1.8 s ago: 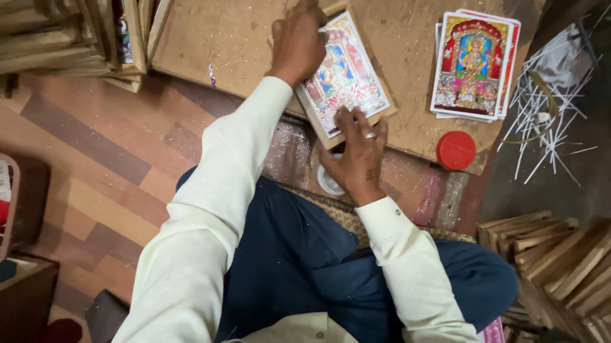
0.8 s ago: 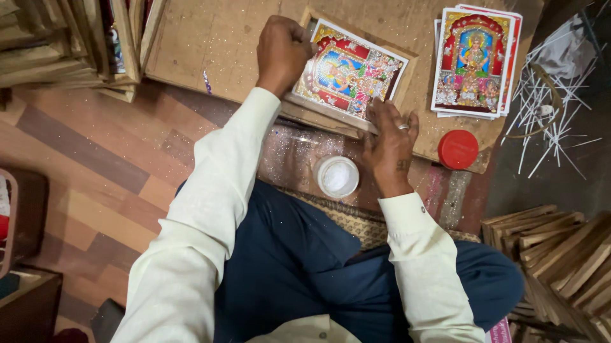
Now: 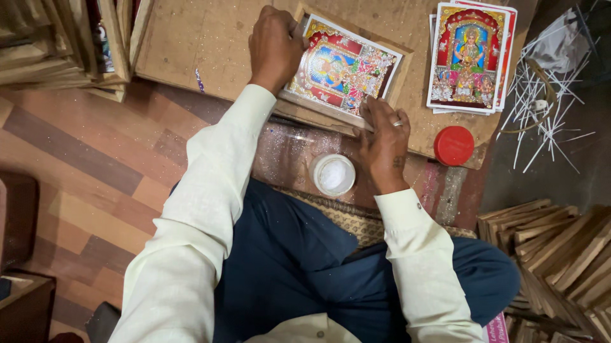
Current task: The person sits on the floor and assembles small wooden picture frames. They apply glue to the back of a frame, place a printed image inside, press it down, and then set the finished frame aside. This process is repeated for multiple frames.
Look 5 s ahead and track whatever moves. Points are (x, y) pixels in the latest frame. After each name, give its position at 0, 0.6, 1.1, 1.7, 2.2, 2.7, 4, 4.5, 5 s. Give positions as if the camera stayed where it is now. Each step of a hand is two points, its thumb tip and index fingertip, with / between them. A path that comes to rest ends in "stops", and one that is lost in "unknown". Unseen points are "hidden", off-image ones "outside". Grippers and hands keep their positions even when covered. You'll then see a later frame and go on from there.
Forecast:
wooden picture frame: (344, 71) (340, 70) (340, 70) (340, 70) (340, 70) (340, 70) (340, 70) (341, 67) (332, 63)
left hand: (300, 39)/(292, 33) (342, 97)/(338, 42) (338, 93)/(342, 38) (327, 98)/(336, 43) (330, 85)/(321, 39) (359, 65)/(365, 45) (329, 90)/(341, 42) (309, 81)/(298, 48) (357, 60)/(361, 24)
right hand: (360, 131)/(370, 99) (364, 94)/(381, 54) (350, 78)/(383, 33) (339, 73)/(361, 10) (337, 98)/(403, 37) (351, 94)/(409, 29) (338, 95)/(355, 38) (381, 71)/(412, 22) (365, 95)/(392, 40)

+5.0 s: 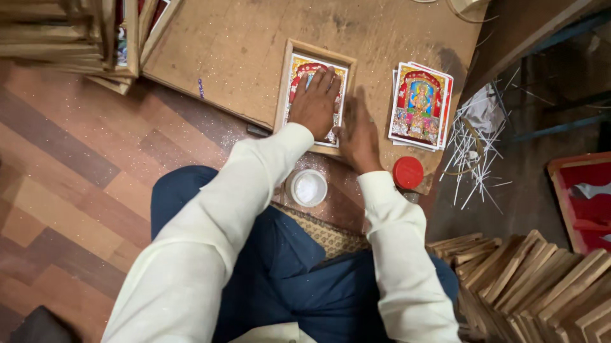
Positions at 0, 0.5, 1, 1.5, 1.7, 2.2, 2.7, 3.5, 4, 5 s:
left hand: (334, 100)/(339, 72) (337, 99)/(321, 62) (292, 84)/(302, 64) (298, 84)/(303, 75) (295, 89)/(300, 77) (281, 113)/(301, 62) (286, 116)/(294, 69) (336, 99)/(340, 73) (343, 103)/(337, 62) (289, 130)/(296, 128)
right hand: (339, 129)/(362, 88) (325, 138)/(357, 96) (312, 136)/(347, 96) (285, 128)/(335, 74) (282, 133)/(331, 76) (280, 136)/(326, 74) (310, 145)/(358, 85) (313, 145)/(358, 73) (314, 143)/(361, 69) (357, 180)/(392, 156)

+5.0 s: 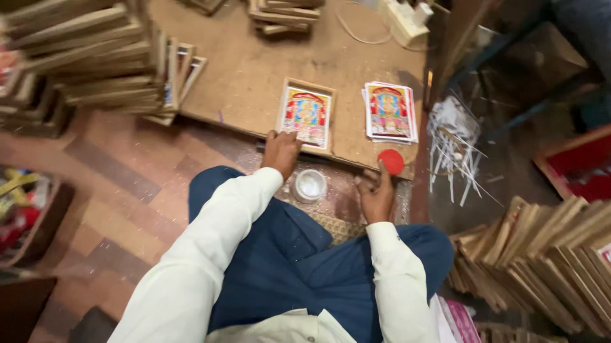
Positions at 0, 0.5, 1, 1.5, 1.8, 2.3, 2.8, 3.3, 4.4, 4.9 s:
wooden picture frame: (305, 116) outside outside hidden hidden hidden hidden hidden hidden hidden
colourful deity print: (305, 117) outside outside hidden hidden hidden hidden hidden hidden hidden
wooden picture frame: hidden hidden outside outside outside (232, 16) (278, 75) (313, 120) (302, 120) (302, 120)
colourful deity print: (389, 111) (389, 111) (389, 111) (389, 111) (389, 111) (389, 111) (389, 111) (386, 114) (376, 77) (303, 125)
left hand: (295, 149)/(300, 147) outside outside (108, 158)/(99, 149) (224, 125)/(209, 92) unknown
right hand: (356, 183)/(380, 159) (351, 181)/(371, 160) (357, 184)/(376, 166) (372, 189)/(391, 160) (345, 148)/(367, 104) (337, 142)/(350, 118) (374, 141)/(402, 120) (372, 144)/(381, 132) (377, 123)/(387, 104) (335, 141)/(351, 127)

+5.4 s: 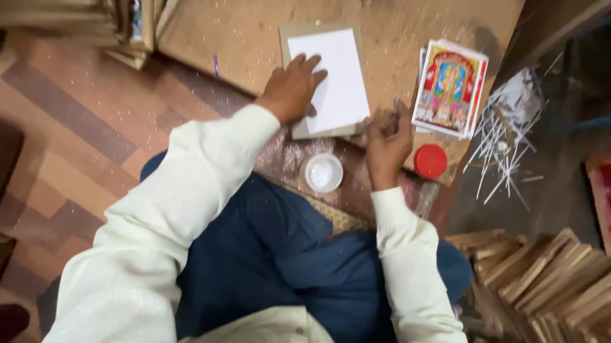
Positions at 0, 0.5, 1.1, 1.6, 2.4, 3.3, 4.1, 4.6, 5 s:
left hand: (311, 115)/(324, 71) (313, 106)/(322, 79) (310, 84)/(317, 76) (315, 90)/(321, 78) (308, 84)/(315, 66) (314, 101)/(309, 60) (314, 98)/(314, 82) (317, 91)/(318, 79) (310, 90)/(314, 77)
right hand: (370, 121)/(398, 100) (319, 193)/(327, 164) (326, 199)/(331, 171) (322, 196)/(325, 164) (328, 195)/(330, 166) (339, 105)/(337, 86) (362, 51)/(364, 37) (319, 67)/(311, 43) (387, 85)/(374, 68)

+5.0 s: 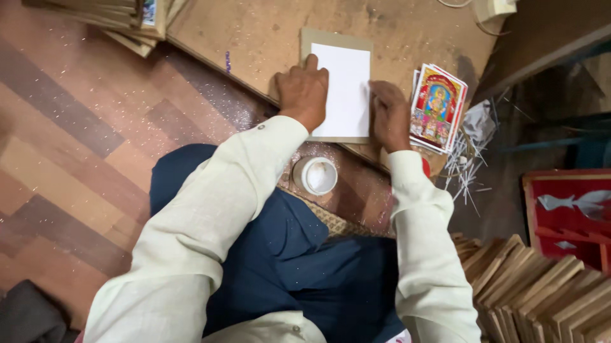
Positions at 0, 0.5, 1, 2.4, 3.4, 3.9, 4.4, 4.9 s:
wooden picture frame: (336, 86) (336, 86) (336, 86) (336, 86) (337, 74) (317, 88) (322, 93) (328, 96)
colourful deity print: (340, 91) (340, 91) (340, 91) (340, 91) (448, 102) (424, 91) (407, 86) (338, 92)
left hand: (314, 97)/(319, 85) (314, 92)/(315, 87) (314, 100)/(315, 90) (309, 98)/(316, 85) (311, 100)/(300, 98) (322, 133)/(331, 126) (318, 93)/(318, 90) (302, 19)/(297, 4)
right hand: (383, 100)/(374, 83) (360, 111)/(354, 90) (344, 153)/(328, 123) (362, 97)/(345, 69) (457, 132)/(458, 127) (448, 131)/(441, 115) (428, 126)/(417, 113) (366, 126)/(359, 123)

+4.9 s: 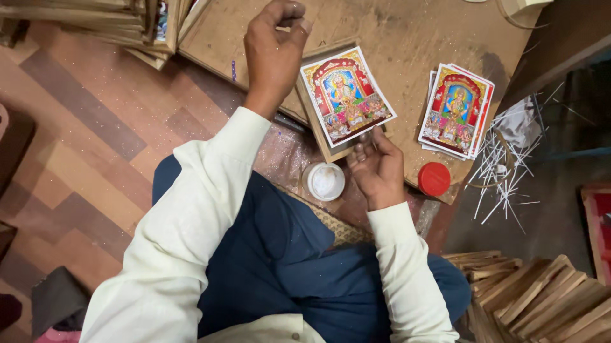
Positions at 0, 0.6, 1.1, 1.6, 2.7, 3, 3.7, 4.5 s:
left hand: (303, 25)/(298, 11) (342, 128)/(348, 103) (335, 126)/(344, 100) (333, 130)/(345, 102) (333, 134)/(345, 101) (333, 134)/(346, 101) (335, 128)/(347, 94) (359, 100)/(357, 65)
right hand: (379, 129)/(372, 127) (372, 133)/(370, 136) (367, 134)/(366, 137) (371, 134)/(366, 132) (397, 138)/(408, 129) (409, 134)/(434, 119) (333, 149)/(371, 113) (327, 148)/(377, 98)

